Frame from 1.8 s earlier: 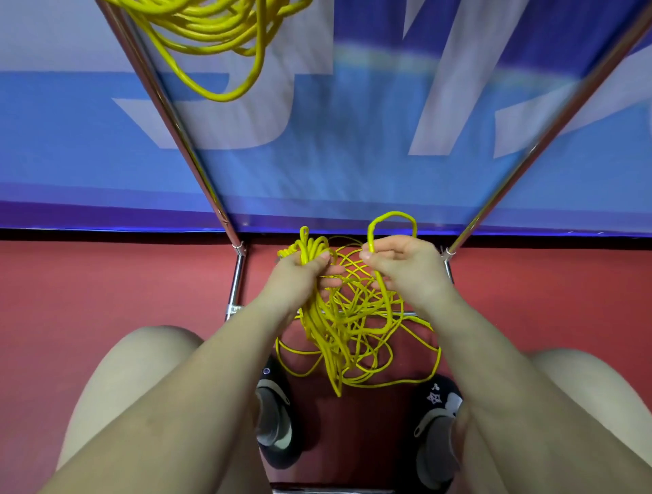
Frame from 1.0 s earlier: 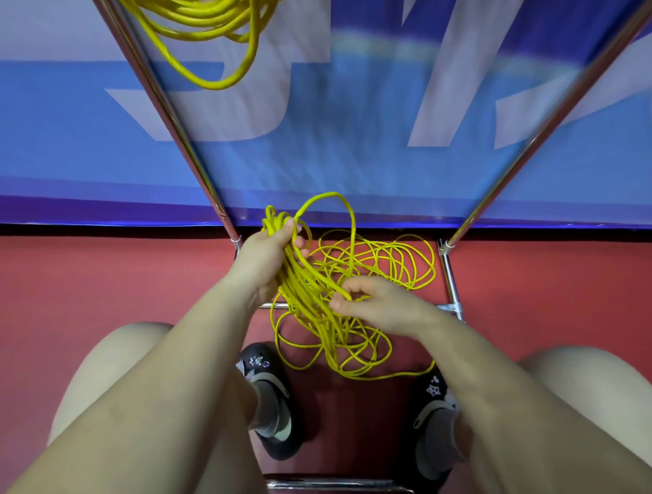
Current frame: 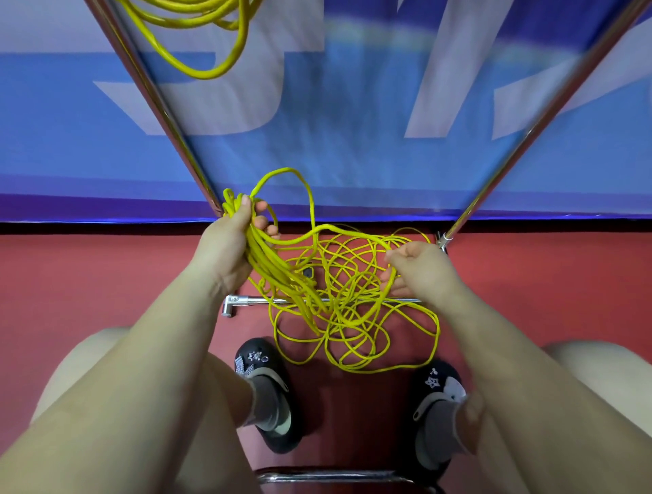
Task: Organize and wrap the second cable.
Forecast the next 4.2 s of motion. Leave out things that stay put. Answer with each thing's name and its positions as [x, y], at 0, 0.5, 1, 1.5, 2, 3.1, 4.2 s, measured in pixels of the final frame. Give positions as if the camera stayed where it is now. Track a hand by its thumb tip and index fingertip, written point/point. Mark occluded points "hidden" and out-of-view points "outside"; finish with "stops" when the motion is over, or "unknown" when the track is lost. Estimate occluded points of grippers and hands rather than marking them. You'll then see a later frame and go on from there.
yellow extension cable: [290, 280] [302, 279] [309, 291] [317, 297] [320, 285] [333, 294] [316, 286]
left hand: [248, 195]/[268, 206] [263, 195]/[280, 209] [276, 201]/[293, 218] [318, 226]/[331, 235] [289, 208]/[302, 216] [350, 252]/[354, 259] [304, 221]/[307, 228]
right hand: [385, 251]/[385, 264] [376, 243]/[369, 253] [345, 265]/[342, 254] [336, 245]/[339, 240] [333, 287]/[362, 310] [388, 214]/[387, 222] [337, 281]/[341, 279]

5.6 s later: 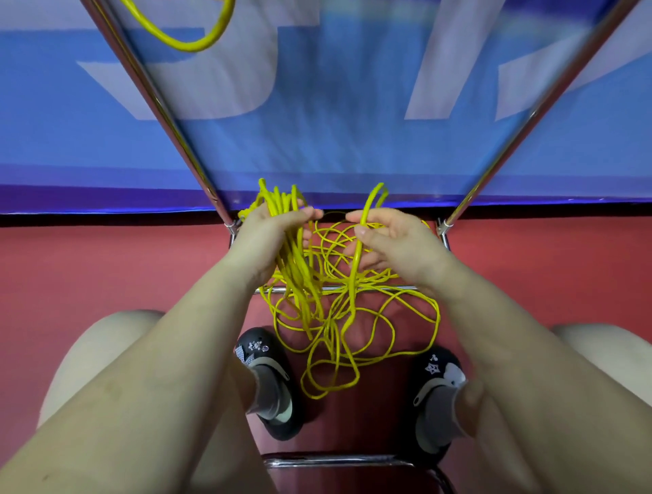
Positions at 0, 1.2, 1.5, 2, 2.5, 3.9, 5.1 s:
yellow extension cable: [304, 275] [315, 283] [322, 285] [326, 285] [306, 268] [325, 280] [314, 270]
left hand: [309, 207]/[306, 205] [319, 221]/[320, 213] [339, 243]/[339, 234] [339, 242]/[341, 235] [296, 209]/[291, 205] [339, 237]/[341, 233] [299, 203]/[306, 213]
right hand: [354, 226]/[342, 215] [335, 273]/[340, 267] [363, 212]/[366, 210] [350, 227]/[348, 235] [325, 267]/[341, 281] [367, 228]/[362, 224] [330, 255]/[330, 270]

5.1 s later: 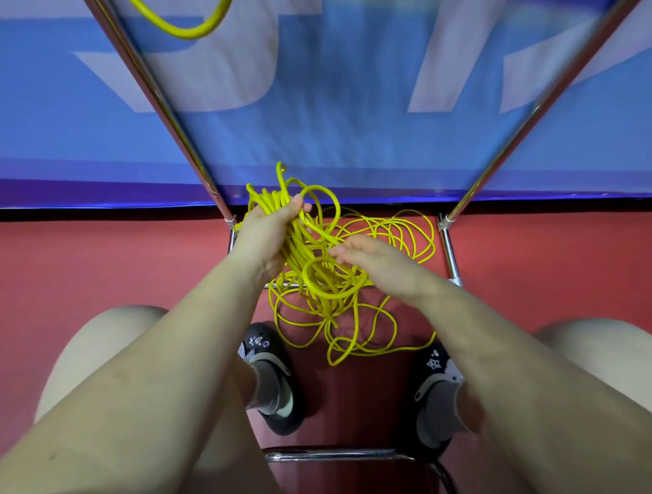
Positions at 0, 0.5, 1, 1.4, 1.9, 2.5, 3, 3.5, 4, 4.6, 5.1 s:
yellow extension cable: [316, 265] [299, 259] [302, 259] [303, 265] [328, 276] [327, 275] [321, 278] [333, 279] [321, 277] [330, 278] [330, 275]
left hand: [301, 197]/[308, 207] [269, 188]/[272, 192] [272, 192]/[276, 195] [274, 189]/[282, 194] [347, 238]/[348, 232] [333, 223]/[335, 224] [332, 220]/[335, 213] [352, 241]/[356, 238] [316, 212]/[324, 215] [340, 219]/[344, 222] [348, 223]/[351, 227]
right hand: [333, 249]/[332, 265] [367, 236]/[358, 245] [344, 248]/[331, 271] [366, 225]/[353, 209] [389, 195]/[391, 196] [342, 268]/[341, 262] [375, 205]/[378, 205] [389, 200]/[384, 200] [336, 273]/[342, 274] [361, 213]/[360, 217] [375, 200]/[380, 202]

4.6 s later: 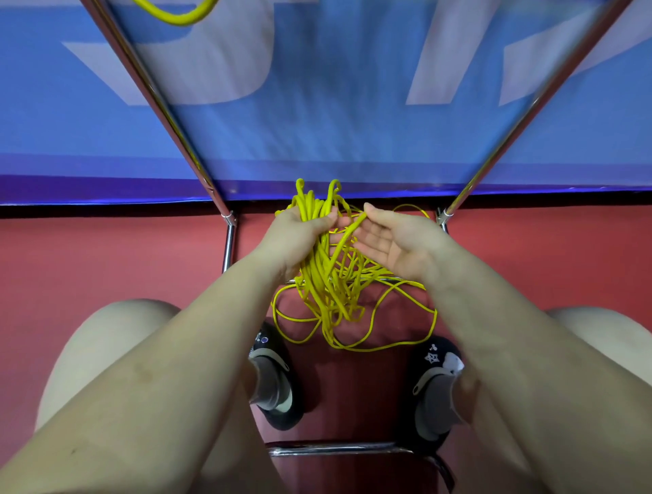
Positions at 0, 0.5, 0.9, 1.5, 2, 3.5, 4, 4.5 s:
yellow extension cable: [328, 273] [329, 270] [332, 273] [324, 270] [303, 251] [313, 227] [318, 224] [308, 214]
left hand: [338, 213]/[342, 216] [347, 217]/[349, 221] [353, 229]/[355, 231] [325, 195]/[331, 196] [272, 174]/[280, 170] [308, 171]/[314, 174] [316, 164]/[322, 168] [316, 167]/[316, 166]
right hand: [360, 207]/[358, 211] [374, 194]/[378, 195] [372, 194]/[373, 210] [333, 244]/[337, 244] [385, 281]/[379, 284] [334, 233]/[337, 214] [330, 229]/[335, 225] [351, 166]/[349, 168]

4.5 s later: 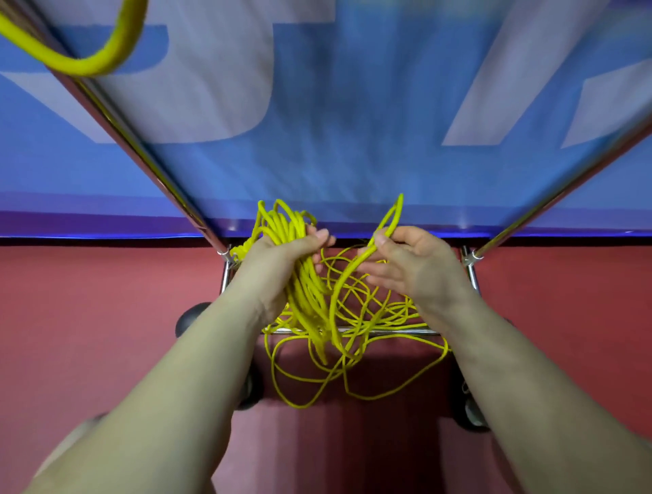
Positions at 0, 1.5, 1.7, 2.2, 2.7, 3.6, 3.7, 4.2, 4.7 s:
yellow extension cable: [314, 297] [323, 296] [320, 298] [333, 301] [326, 289] [328, 283] [324, 281] [302, 279] [309, 284]
left hand: [326, 232]/[326, 233] [330, 225]/[334, 224] [340, 243]/[344, 240] [356, 264]/[361, 257] [327, 224]/[334, 223] [321, 215]/[328, 216] [312, 209]/[320, 207] [294, 198]/[295, 205] [312, 223]/[308, 219]
right hand: [374, 234]/[371, 237] [391, 225]/[396, 226] [405, 214]/[400, 219] [388, 229]/[382, 223] [358, 297]/[363, 295] [356, 312]/[361, 310] [364, 321]/[381, 327] [388, 271]/[403, 273] [407, 236]/[399, 242]

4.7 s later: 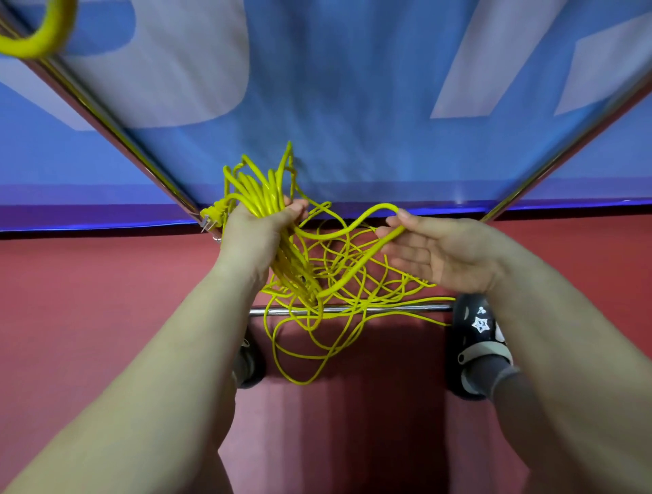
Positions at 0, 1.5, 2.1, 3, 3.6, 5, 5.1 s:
yellow extension cable: [297, 265] [307, 257] [318, 269] [327, 270] [310, 284] [313, 321] [315, 326]
left hand: [299, 204]/[294, 200] [292, 192]/[298, 189] [325, 211]/[325, 209] [333, 211]/[340, 215] [299, 204]/[305, 207] [309, 181]/[315, 184] [316, 204]/[319, 203]
right hand: [393, 213]/[385, 220] [368, 292]/[367, 285] [384, 200]/[382, 201] [347, 271]/[347, 263] [373, 273]/[367, 267] [365, 262]/[363, 263] [375, 240]/[371, 242]

